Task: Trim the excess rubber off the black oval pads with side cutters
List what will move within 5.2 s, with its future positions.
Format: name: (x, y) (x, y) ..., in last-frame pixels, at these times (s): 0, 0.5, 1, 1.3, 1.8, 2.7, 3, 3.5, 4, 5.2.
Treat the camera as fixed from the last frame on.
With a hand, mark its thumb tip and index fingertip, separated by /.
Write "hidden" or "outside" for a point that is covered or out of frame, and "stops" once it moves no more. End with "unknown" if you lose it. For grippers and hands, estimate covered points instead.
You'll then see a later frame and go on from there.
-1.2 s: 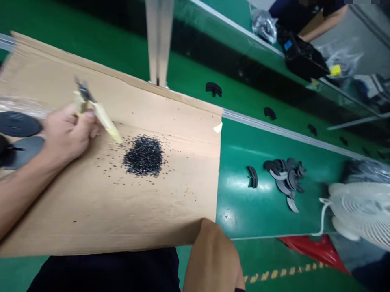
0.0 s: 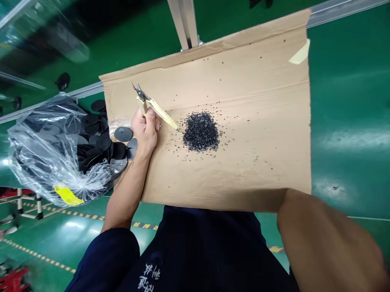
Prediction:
yellow-handled side cutters: (145, 99) (156, 97) (182, 100) (178, 97) (179, 99) (281, 85) (270, 96) stops
curved black rubber piece: outside outside outside (266, 1) (227, 77) (238, 68) (221, 121) (217, 115) (205, 124) (203, 132)
flat black oval pad: (123, 134) (123, 134) (123, 134) (123, 134) (123, 134) (123, 134) (123, 134) (122, 129) (196, 139) (196, 141)
left hand: (153, 106)/(155, 117) (152, 103)/(157, 116) (167, 108)/(165, 120) (164, 105)/(162, 119) (165, 107)/(166, 121) (235, 76)/(238, 81) (213, 121)/(216, 115) (123, 130)/(123, 127) (194, 129)/(194, 120) (191, 136)/(193, 121)

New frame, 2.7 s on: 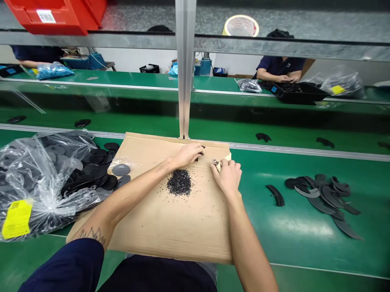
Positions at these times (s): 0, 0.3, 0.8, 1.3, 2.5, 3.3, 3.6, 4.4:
curved black rubber piece: (200, 152) (189, 174) (188, 170) (180, 173) (178, 178) (174, 183) (172, 186) (171, 188)
flat black oval pad: (121, 170) (121, 170) (119, 162) (175, 180) (175, 181) (173, 184) (172, 187) (170, 189)
left hand: (198, 155)/(200, 157) (186, 171)/(187, 170) (117, 164)/(119, 161) (174, 173)/(174, 169) (172, 177)/(175, 169) (171, 183)/(175, 173) (171, 187)/(175, 178) (172, 188)/(174, 177)
right hand: (210, 162)/(216, 162) (185, 177)/(187, 164) (178, 169)/(179, 166) (172, 178)/(177, 177) (173, 178)/(179, 182) (174, 185)/(171, 184) stops

